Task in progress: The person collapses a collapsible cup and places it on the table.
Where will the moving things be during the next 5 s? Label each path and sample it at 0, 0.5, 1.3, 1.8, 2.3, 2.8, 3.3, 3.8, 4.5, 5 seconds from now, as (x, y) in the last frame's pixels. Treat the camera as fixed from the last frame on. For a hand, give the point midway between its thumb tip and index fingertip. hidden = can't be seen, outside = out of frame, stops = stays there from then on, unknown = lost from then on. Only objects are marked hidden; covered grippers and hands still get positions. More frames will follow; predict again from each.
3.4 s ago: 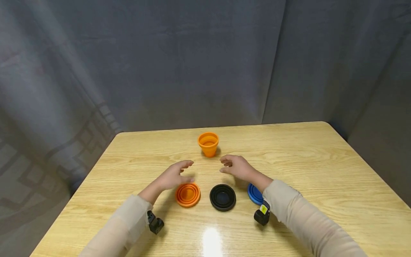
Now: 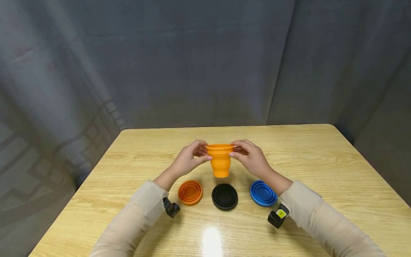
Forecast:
light orange collapsible cup: (220, 160) (222, 172) (223, 181) (222, 169) (222, 169) (223, 167) (222, 167) (223, 173) (226, 178) (226, 176)
left hand: (212, 152) (217, 162) (217, 174) (218, 164) (220, 163) (219, 164) (216, 164) (217, 168) (225, 175) (224, 174)
right hand: (232, 150) (236, 162) (234, 176) (232, 167) (231, 170) (232, 167) (234, 167) (234, 172) (234, 179) (234, 178)

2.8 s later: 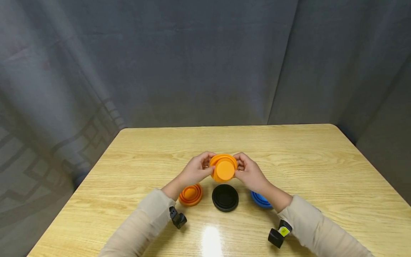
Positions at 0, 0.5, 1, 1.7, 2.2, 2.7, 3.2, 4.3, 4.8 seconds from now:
light orange collapsible cup: (223, 168) (222, 168) (223, 174) (226, 179) (226, 178) (225, 173) stops
left hand: (219, 165) (216, 165) (217, 169) (225, 177) (224, 176) (223, 169) (222, 166) (223, 173) (224, 172)
right hand: (232, 168) (234, 168) (234, 174) (235, 181) (235, 180) (233, 177) (233, 171) (237, 173) (238, 170)

